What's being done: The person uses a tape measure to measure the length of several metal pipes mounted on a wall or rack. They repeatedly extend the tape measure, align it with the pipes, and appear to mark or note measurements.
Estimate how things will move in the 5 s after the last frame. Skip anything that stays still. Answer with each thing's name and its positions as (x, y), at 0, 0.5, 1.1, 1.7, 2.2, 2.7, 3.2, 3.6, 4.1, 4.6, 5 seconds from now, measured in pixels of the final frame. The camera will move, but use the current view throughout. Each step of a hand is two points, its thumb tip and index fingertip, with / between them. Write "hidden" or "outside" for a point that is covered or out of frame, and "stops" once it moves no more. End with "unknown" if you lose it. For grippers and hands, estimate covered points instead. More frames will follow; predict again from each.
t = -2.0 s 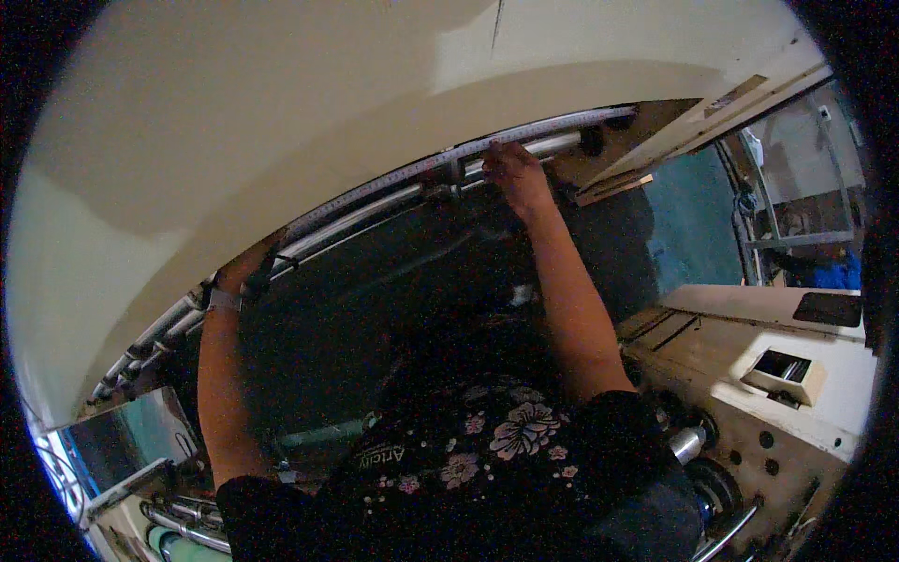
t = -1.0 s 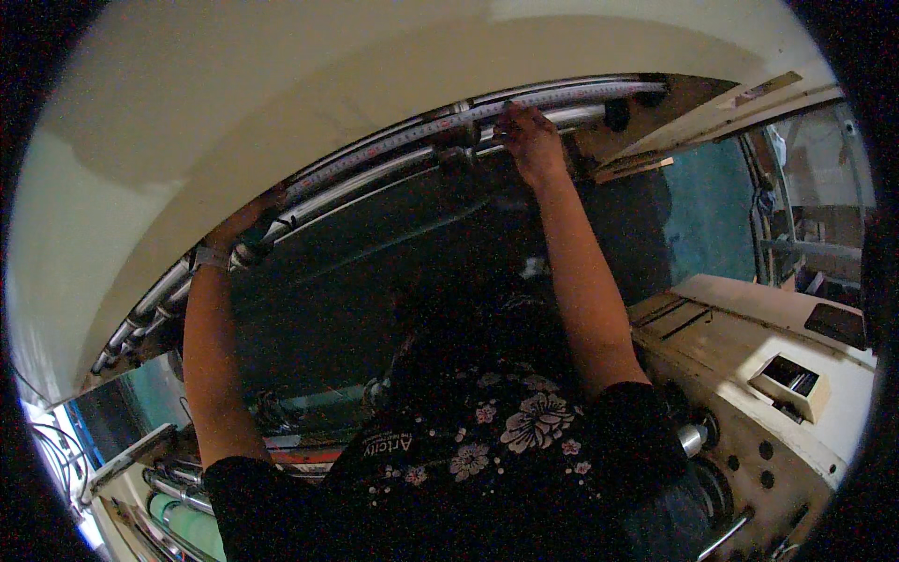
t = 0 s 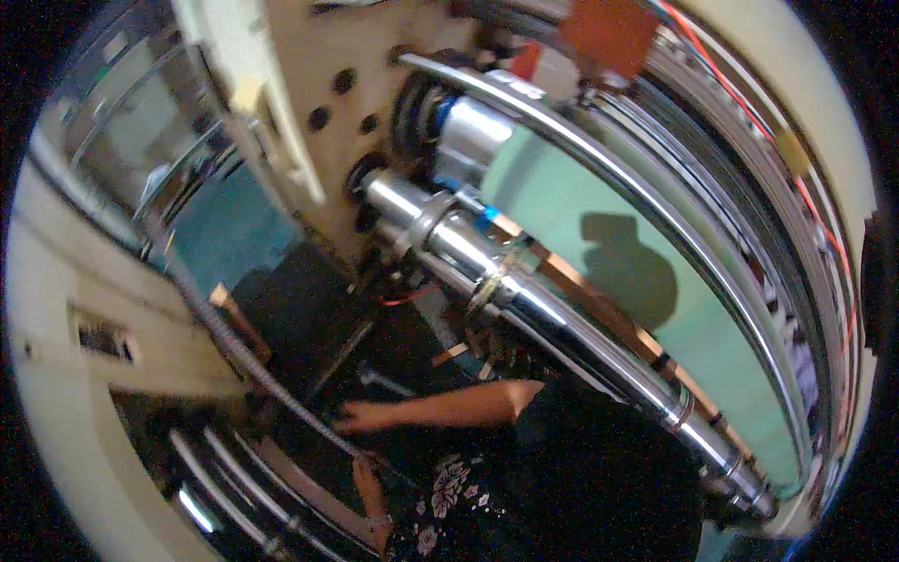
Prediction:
tape measure with white blade: (274, 389) (322, 358) (403, 404) (449, 364) (479, 330) (473, 312) (476, 311) (478, 315) (436, 376) (420, 409) (428, 404)
left hand: (361, 457)/(370, 452) (381, 395)/(390, 392) (401, 403)/(408, 400) (467, 372)/(470, 378) (470, 321)/(471, 326) (453, 294)/(453, 296) (456, 292)/(455, 293) (453, 295)/(452, 293) (410, 350)/(411, 349) (379, 384)/(382, 379) (454, 418)/(451, 413)
right hand: (333, 421)/(334, 412) (409, 419)/(413, 418) (485, 463)/(482, 454) (564, 439)/(565, 431) (583, 406)/(585, 402) (582, 395)/(583, 389) (583, 394)/(584, 389) (579, 397)/(579, 392) (527, 458)/(532, 452) (522, 453)/(520, 446) (484, 446)/(484, 435)

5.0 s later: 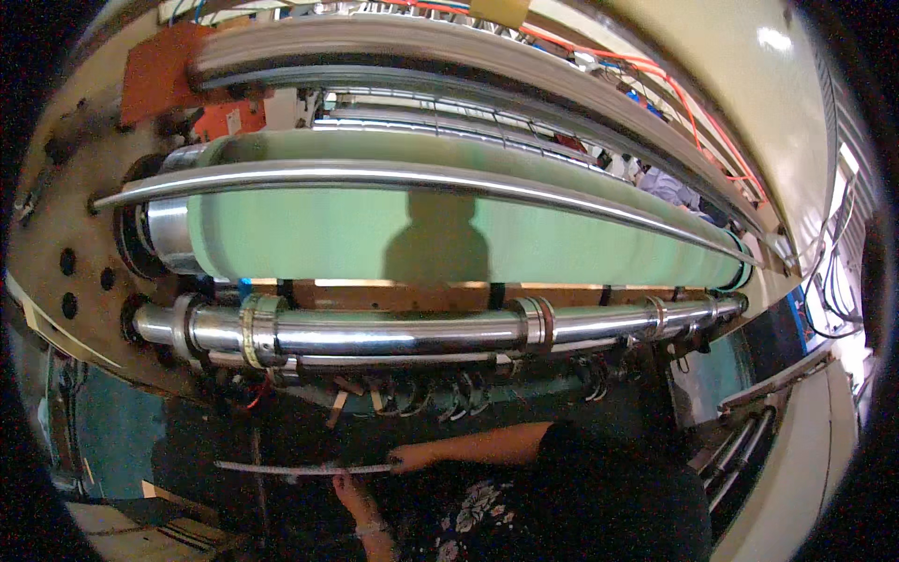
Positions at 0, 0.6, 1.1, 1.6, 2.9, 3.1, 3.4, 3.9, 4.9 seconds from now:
tape measure with white blade: (316, 471) (311, 502) (280, 490) (376, 455) (410, 354) (411, 355) (413, 355) (390, 404) (373, 377)
left hand: (340, 470)/(338, 466) (357, 507)/(361, 499) (325, 516)/(325, 518) (323, 482)/(317, 482) (316, 359)/(310, 356) (319, 359)/(311, 352) (316, 360)/(307, 356) (294, 407)/(291, 403) (288, 378)/(283, 370)
right hand: (394, 471)/(389, 460) (365, 513)/(360, 498) (325, 486)/(327, 481) (378, 449)/(375, 452) (511, 359)/(503, 358) (505, 364)/(497, 364) (501, 370)/(493, 370) (475, 390)/(468, 384) (467, 369)/(456, 368)

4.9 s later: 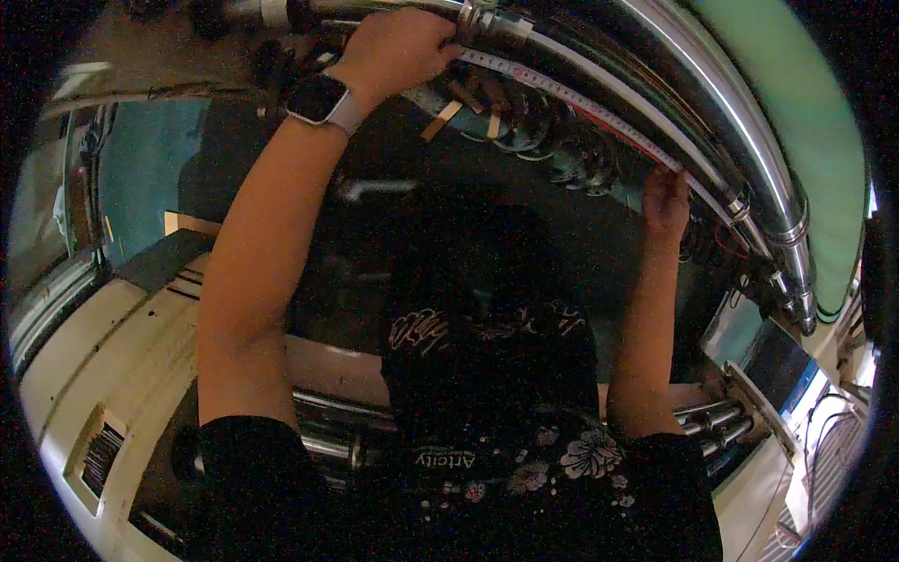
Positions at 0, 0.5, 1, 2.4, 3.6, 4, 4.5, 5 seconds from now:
tape measure with white blade: (590, 107) (591, 98) (583, 99) (475, 216) (432, 277) (408, 286) (407, 294) (456, 237)
left hand: (451, 48)/(442, 36) (464, 40)/(448, 27) (460, 37)/(437, 34) (406, 237)/(404, 237) (431, 369)/(431, 367) (421, 393)/(421, 392) (442, 382)/(443, 381) (498, 325)/(498, 322)
right hand: (685, 173)/(675, 163) (687, 168)/(676, 157) (688, 171)/(677, 161) (587, 229)/(583, 222) unknown

